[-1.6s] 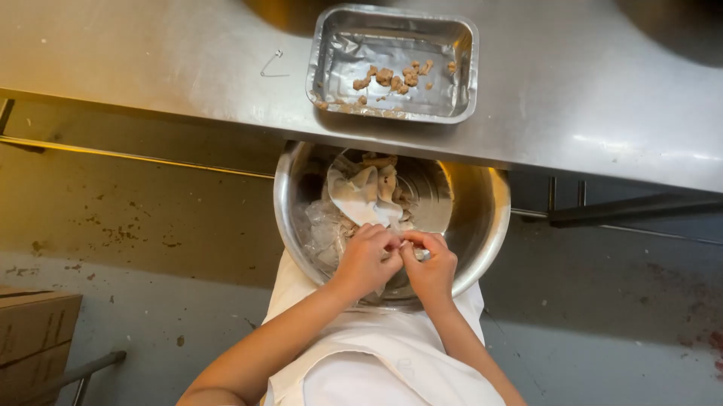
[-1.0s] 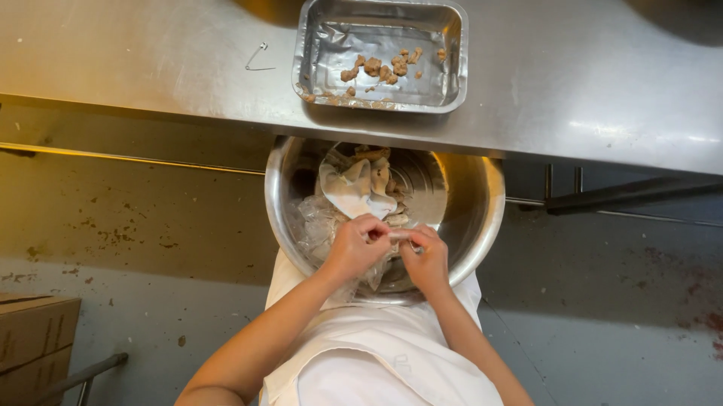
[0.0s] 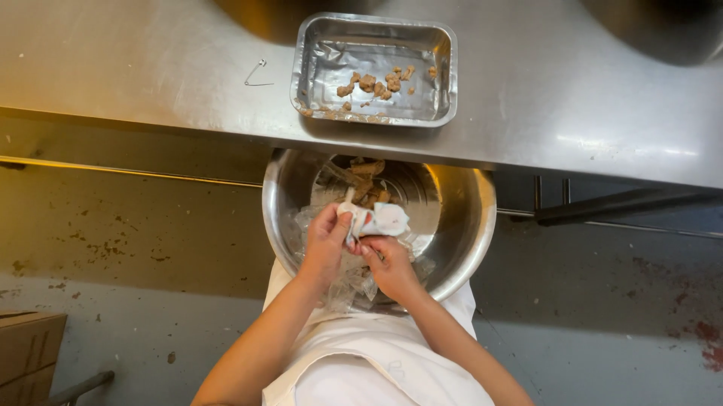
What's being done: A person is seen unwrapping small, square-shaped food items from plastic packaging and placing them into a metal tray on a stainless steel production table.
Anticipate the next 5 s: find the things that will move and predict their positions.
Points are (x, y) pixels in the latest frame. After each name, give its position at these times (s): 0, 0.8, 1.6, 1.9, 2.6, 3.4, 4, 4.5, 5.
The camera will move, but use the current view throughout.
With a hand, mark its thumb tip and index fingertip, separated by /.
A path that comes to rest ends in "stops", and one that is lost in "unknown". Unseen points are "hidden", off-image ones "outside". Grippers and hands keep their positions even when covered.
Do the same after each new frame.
white cloth with orange print: (375, 220) (354, 193) (343, 204) stops
plastic-wrapped tan food roll: hidden hidden (377, 256) (385, 246) (482, 249) (378, 232) (383, 235) (385, 252) (377, 259)
left hand: (352, 212)/(355, 216) (358, 208)/(358, 201) (332, 169)/(332, 160) (379, 236)/(389, 212) (364, 108)/(375, 102) (374, 202)/(381, 217) (377, 223)/(380, 226) (374, 254)/(375, 251) (367, 227)/(364, 212)
right hand: (361, 246)/(354, 248) (370, 177)/(373, 171) (376, 239)/(366, 244) (385, 221)/(378, 239) (476, 237)/(462, 249) (397, 216)/(393, 216) (386, 226)/(383, 223) (380, 252)/(382, 245) (380, 240)/(374, 238)

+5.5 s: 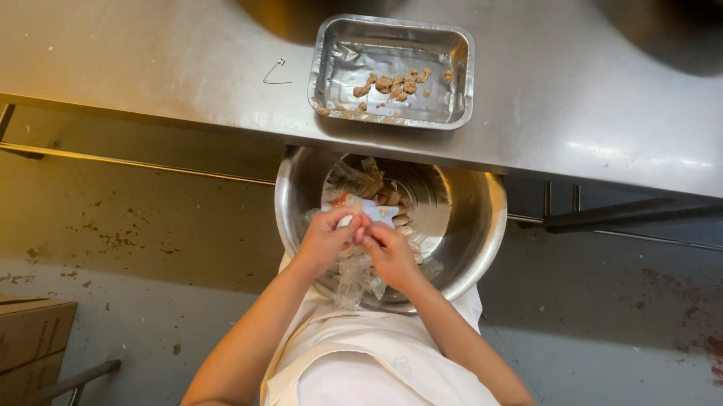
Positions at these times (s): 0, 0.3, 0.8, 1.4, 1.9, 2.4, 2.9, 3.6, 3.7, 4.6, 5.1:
white cloth with orange print: (364, 211) (328, 212) (335, 206) stops
plastic-wrapped tan food roll: (352, 224) (329, 222) outside hidden hidden hidden hidden hidden hidden hidden hidden
plastic-wrapped tan food roll: hidden hidden hidden (397, 240) (409, 248) (422, 246) (477, 237) (390, 220) (372, 238) (399, 207) (401, 221)
left hand: (363, 215)/(369, 223) (314, 196)/(313, 165) (354, 106)/(333, 40) (392, 181)/(401, 190) (363, 184)/(374, 179) (422, 242)/(415, 238) (385, 129)/(406, 94) (393, 199)/(398, 201) (347, 140)/(350, 136) (387, 203)/(388, 206) (342, 145)/(344, 131)
right hand: (361, 237)/(357, 238) (362, 223)/(353, 223) (389, 229)/(388, 225) (405, 216)/(393, 226) (405, 232)/(396, 243) (427, 242)/(425, 249) (482, 232)/(469, 236) (387, 221)/(388, 219) (385, 225)/(382, 223) (408, 193)/(404, 192) (421, 218)/(418, 215)

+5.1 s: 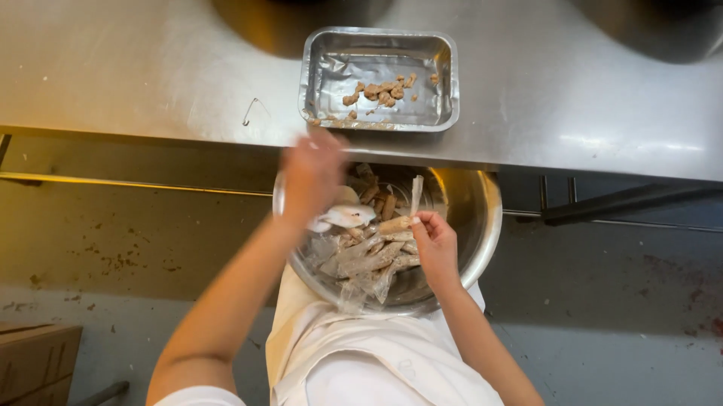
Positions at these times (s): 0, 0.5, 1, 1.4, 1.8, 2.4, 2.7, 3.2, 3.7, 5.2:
white cloth with orange print: (340, 213) (340, 213) (340, 213) (326, 212) (350, 216) (323, 203) stops
plastic-wrapped tan food roll: (395, 224) (391, 253) (388, 249) (394, 253) (343, 245) hidden hidden hidden hidden hidden
plastic-wrapped tan food roll: hidden hidden hidden hidden hidden hidden (420, 206) (384, 256) (388, 244) (399, 232)
left hand: (332, 154)/(333, 140) (379, 257)/(376, 255) (380, 244)/(377, 245) (356, 229)/(357, 222) (336, 212)/(338, 209) (339, 131)/(334, 114) (377, 245)/(374, 230) (369, 179)/(372, 184) (382, 242)/(383, 234) (389, 210)/(389, 222)
right hand: (415, 221)/(412, 218) (386, 251)/(388, 242) (386, 249)/(379, 243) (395, 233)/(386, 234) (352, 252)/(348, 262) (380, 238)/(376, 228) (420, 201)/(414, 211) (392, 238)/(381, 245) (392, 243)/(390, 250) (385, 234)/(387, 229)

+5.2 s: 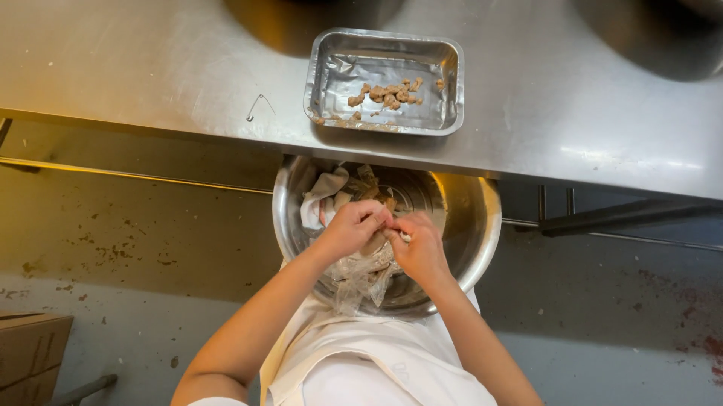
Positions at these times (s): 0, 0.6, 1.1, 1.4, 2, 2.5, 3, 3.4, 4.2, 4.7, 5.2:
white cloth with orange print: (323, 200) (323, 200) (323, 200) (323, 200) (323, 200) (323, 200) (323, 200) (323, 200) (353, 239) (336, 198) (336, 198)
plastic-wrapped tan food roll: (399, 233) (395, 243) (408, 183) (415, 172) (398, 211) (381, 255) (385, 256) (375, 257) (357, 250) (372, 211) hidden
left hand: (390, 211)/(390, 223) (334, 86)/(324, 31) (315, 69)/(333, 54) (317, 89)/(321, 47) (391, 214)/(396, 201) (375, 259)/(373, 256) (379, 253)/(381, 250) (384, 238)/(387, 233) (359, 234)/(355, 234) (384, 232)/(376, 194) (389, 219)/(381, 201)
right hand: (385, 234)/(387, 230) (415, 235)/(412, 241) (422, 170)/(423, 175) (427, 162)/(427, 169) (401, 202)/(397, 197) (382, 257)/(383, 250) (386, 253)/(379, 247) (380, 235)/(376, 236) (362, 244)/(356, 248) (392, 207)/(385, 198) (404, 205)/(402, 205)

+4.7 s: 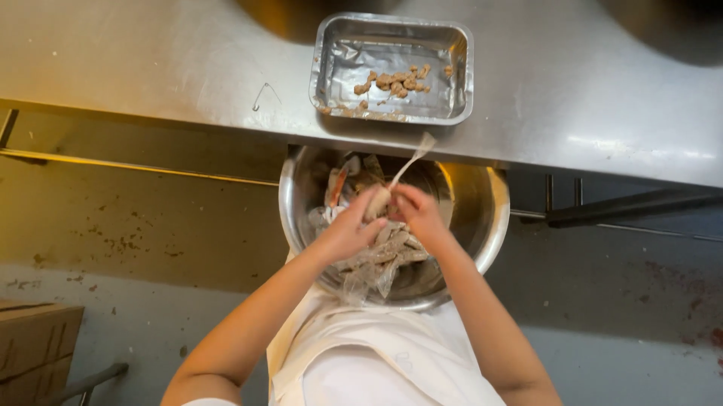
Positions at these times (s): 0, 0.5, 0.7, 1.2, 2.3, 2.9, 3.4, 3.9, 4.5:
white cloth with orange print: (340, 194) (340, 194) (340, 194) (340, 194) (340, 194) (340, 194) (340, 194) (340, 194) (373, 211)
plastic-wrapped tan food roll: hidden (404, 204) (383, 232) (398, 234) (447, 218) (392, 217) (404, 227) (404, 215) (396, 243)
left hand: (390, 224)/(381, 186) (395, 211)/(386, 192) (390, 172)/(403, 181) (368, 185)/(372, 164) (371, 180)/(372, 145) (393, 200)/(396, 202) (385, 227)/(384, 226) (393, 209)/(395, 208) (380, 217)/(379, 198)
right hand: (398, 199)/(391, 190) (409, 197)/(408, 197) (392, 204)/(388, 203) (394, 214)/(387, 227) (438, 213)/(436, 220) (386, 218)/(388, 212) (391, 223)/(389, 215) (404, 211)/(395, 206) (395, 220)/(388, 223)

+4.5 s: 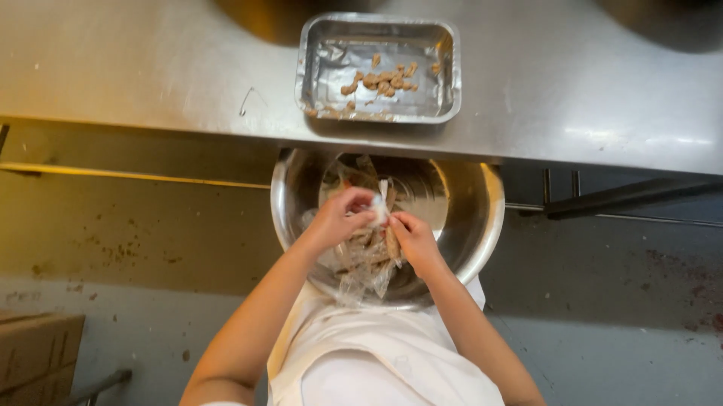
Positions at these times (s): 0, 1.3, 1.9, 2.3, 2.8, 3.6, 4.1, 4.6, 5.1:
white cloth with orange print: (365, 210) (344, 200) stops
open safety pin: (250, 100) (250, 100) (250, 100) (250, 100) (250, 100) (276, 94) (304, 139) (353, 212) (279, 93)
plastic-wrapped tan food roll: hidden (388, 222) (388, 235) (383, 231) (373, 228) (381, 221) (376, 215) (377, 218) (385, 227)
left hand: (374, 216)/(372, 196) (394, 212)/(392, 221) (352, 187)/(372, 180) (367, 191)/(383, 198) (348, 174)/(354, 197) (267, 112)/(276, 101) (312, 142)/(306, 131) (387, 204)/(388, 197) (262, 88)/(253, 71)
right hand: (389, 217)/(383, 220) (393, 197)/(386, 207) (387, 218)/(381, 231) (384, 224)/(374, 232) (379, 225)/(373, 240) (389, 207)/(380, 212) (393, 197)/(387, 199) (397, 197)/(389, 199) (393, 210)/(389, 225)

